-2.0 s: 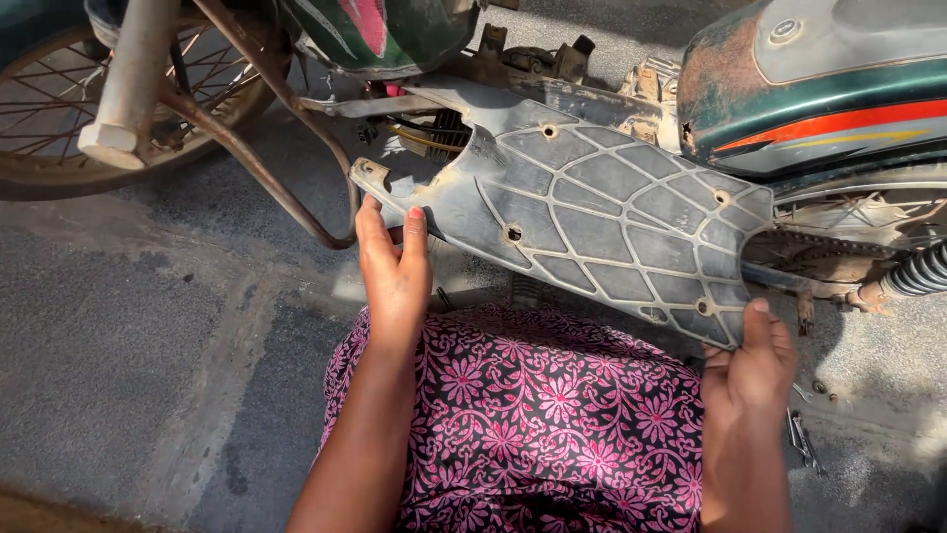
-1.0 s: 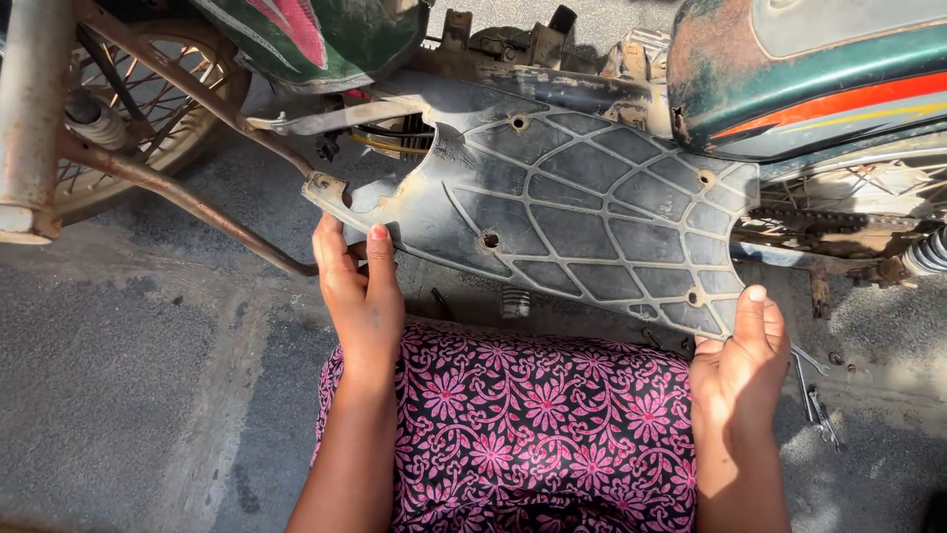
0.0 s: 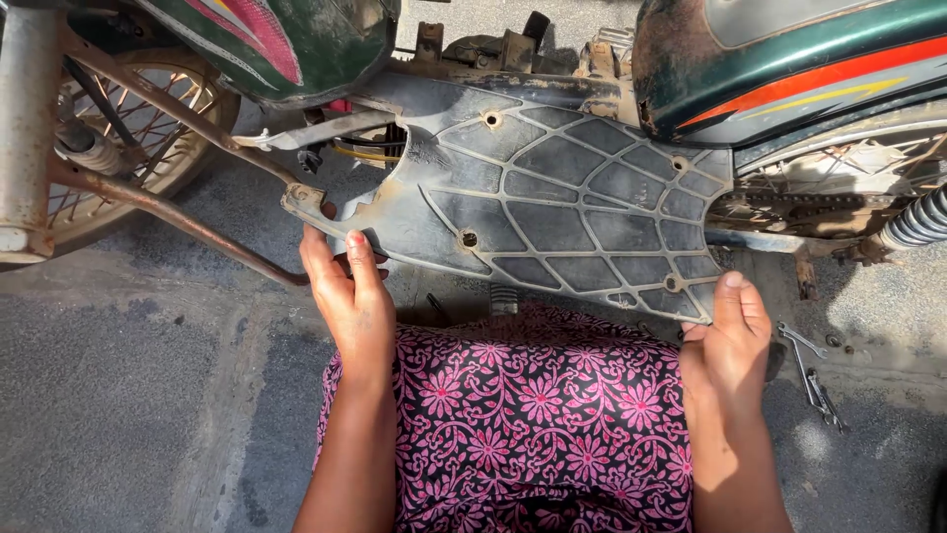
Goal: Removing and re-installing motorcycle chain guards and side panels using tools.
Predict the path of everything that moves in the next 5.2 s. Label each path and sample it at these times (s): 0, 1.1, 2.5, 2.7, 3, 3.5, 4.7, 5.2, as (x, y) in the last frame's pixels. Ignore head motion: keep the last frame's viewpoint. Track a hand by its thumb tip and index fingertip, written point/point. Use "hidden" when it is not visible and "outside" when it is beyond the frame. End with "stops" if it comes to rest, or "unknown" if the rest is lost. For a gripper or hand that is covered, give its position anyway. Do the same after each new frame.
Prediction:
gray footboard with web pattern: (546, 195) (830, 386) outside stops
worn green XL Super side panel: hidden outside outside outside outside outside (511, 258) (476, 191)
left hand: (357, 234)/(321, 207) (645, 343)/(636, 294) unknown
right hand: (736, 277)/(716, 282) outside outside outside outside outside (702, 255)/(699, 245) (648, 176)/(652, 165)

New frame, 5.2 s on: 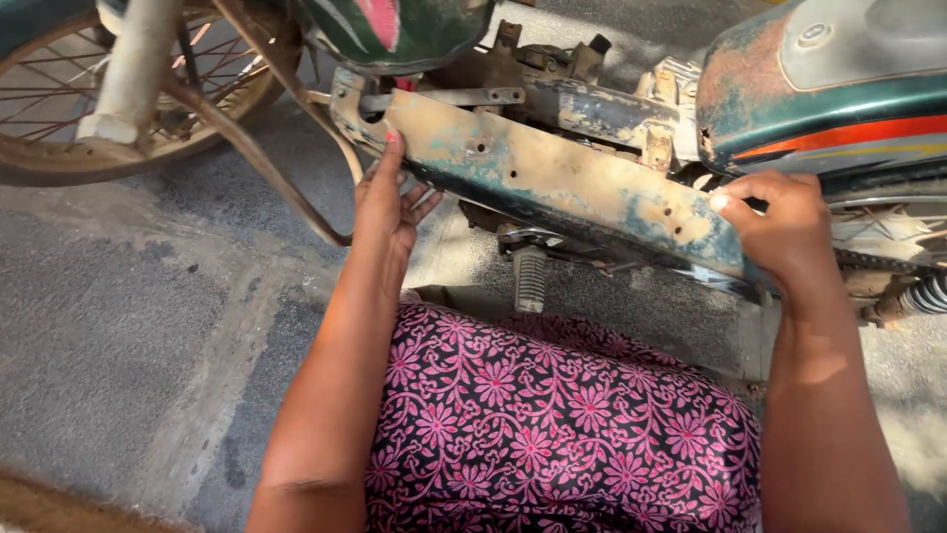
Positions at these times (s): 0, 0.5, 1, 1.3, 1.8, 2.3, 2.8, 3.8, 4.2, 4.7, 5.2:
worn green XL Super side panel: (555, 185) (533, 153) (527, 160) (524, 159) (536, 158) (552, 167) (570, 176) (599, 216) (589, 212) (589, 219) (581, 222)
left hand: (397, 139)/(405, 150) (379, 105)/(405, 126) (388, 111)/(392, 144) (387, 120)/(397, 134) (382, 126)/(389, 141) (385, 122)/(404, 132) (402, 140)/(391, 166) (413, 180)/(403, 196) (427, 176)/(410, 188) (432, 176)/(418, 181) (425, 177)/(402, 194)
right hand: (721, 207)/(728, 197) (721, 171)/(729, 163) (849, 257)/(854, 245) (734, 264)/(756, 238) (734, 254)/(743, 240) (735, 257)/(744, 244) (768, 252)/(770, 246) (828, 280)/(832, 286) (816, 285)/(831, 290) (823, 300)/(827, 315) (812, 305)/(816, 316)

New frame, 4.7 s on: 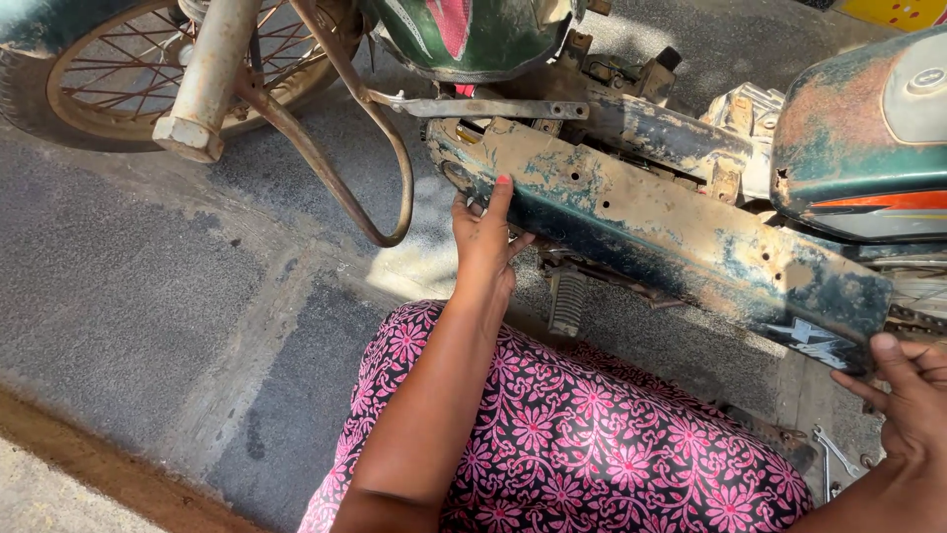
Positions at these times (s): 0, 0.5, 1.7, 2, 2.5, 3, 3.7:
worn green XL Super side panel: (654, 237) (647, 239) (647, 226) (651, 225) (638, 213) (644, 218) (648, 210)
left hand: (505, 178)/(481, 178) (501, 179)/(464, 191) (504, 181)/(466, 183) (505, 175)/(483, 178) (504, 169)/(490, 170) stops
right hand: (886, 345)/(888, 361) (874, 349)/(877, 361) (880, 333)/(881, 347) (880, 337)/(877, 339) (882, 331)/(877, 318) (887, 328)/(886, 323) outside

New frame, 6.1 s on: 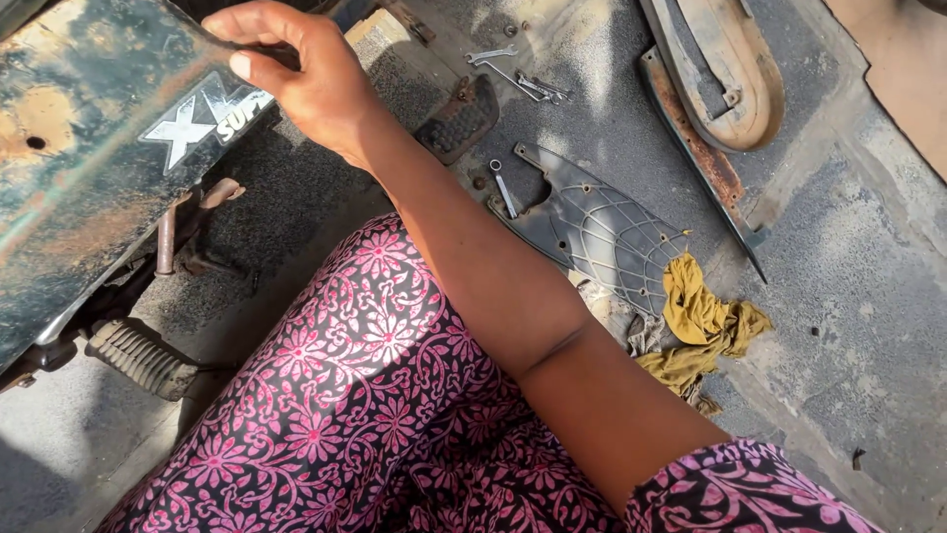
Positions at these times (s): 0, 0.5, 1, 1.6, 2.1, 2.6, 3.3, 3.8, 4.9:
worn green XL Super side panel: (74, 170) (68, 173) (14, 235) outside outside outside outside outside outside
right hand: (241, 62)/(215, 26) (238, 62)/(216, 25) (252, 60)/(232, 32) (268, 46)/(247, 20) (276, 46)/(259, 20) (282, 20)/outside outside/(313, 2) outside/(312, 9) (245, 35)/(252, 29)

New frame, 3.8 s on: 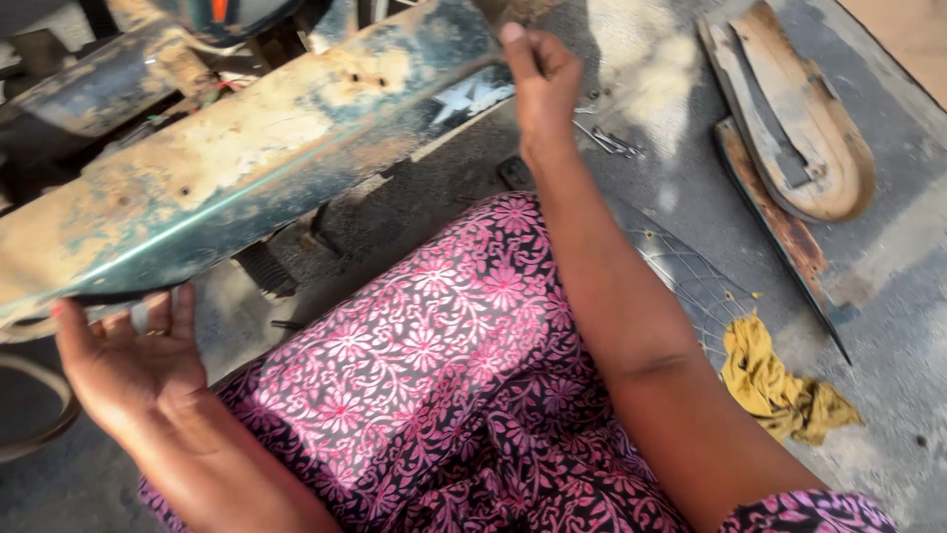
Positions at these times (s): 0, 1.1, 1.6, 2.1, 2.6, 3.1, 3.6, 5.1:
worn green XL Super side panel: (244, 170) (205, 202) (204, 197) (195, 199) (202, 192) (203, 195) (200, 189) (356, 104)
left hand: (54, 311)/(86, 283) (21, 358)/(49, 340) outside/(27, 342) outside/(31, 355) (2, 341)/(18, 344) (9, 344)/(23, 333) (21, 337)/(24, 337) unknown
right hand: (513, 32)/(506, 47) (454, 57)/(456, 54) (445, 54)/(444, 51) (440, 68)/(435, 51) (444, 74)/(440, 54) (447, 71)/(444, 53) (442, 75)/(437, 57) (429, 90)/(424, 62)

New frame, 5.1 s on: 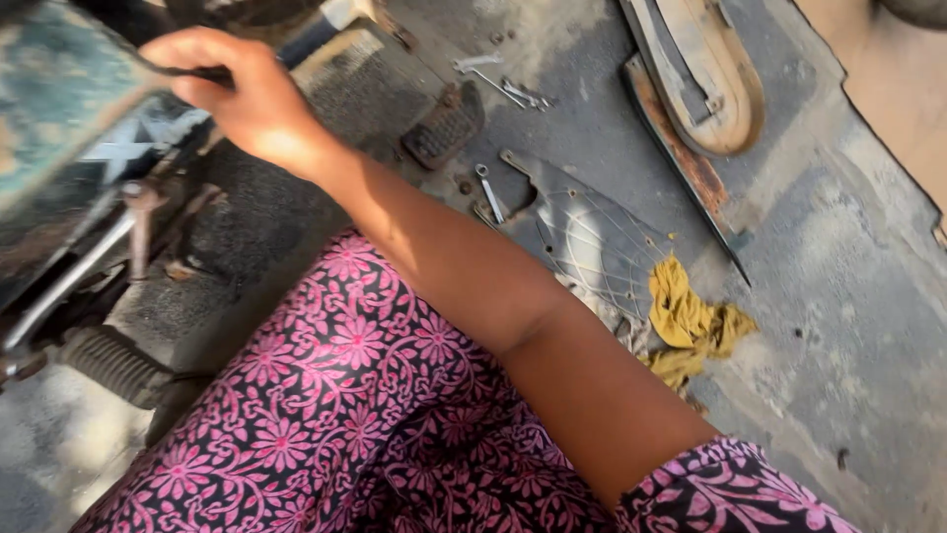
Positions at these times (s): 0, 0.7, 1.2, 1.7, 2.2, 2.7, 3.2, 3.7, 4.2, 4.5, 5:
worn green XL Super side panel: (59, 118) (136, 136) outside outside outside outside outside outside outside outside outside
right hand: (174, 80)/(145, 44) (186, 82)/(170, 49) (172, 102)/(158, 78) (233, 10)/outside (173, 24)/(156, 5) (149, 15)/(157, 3) outside (77, 77)/(144, 75) outside outside outside

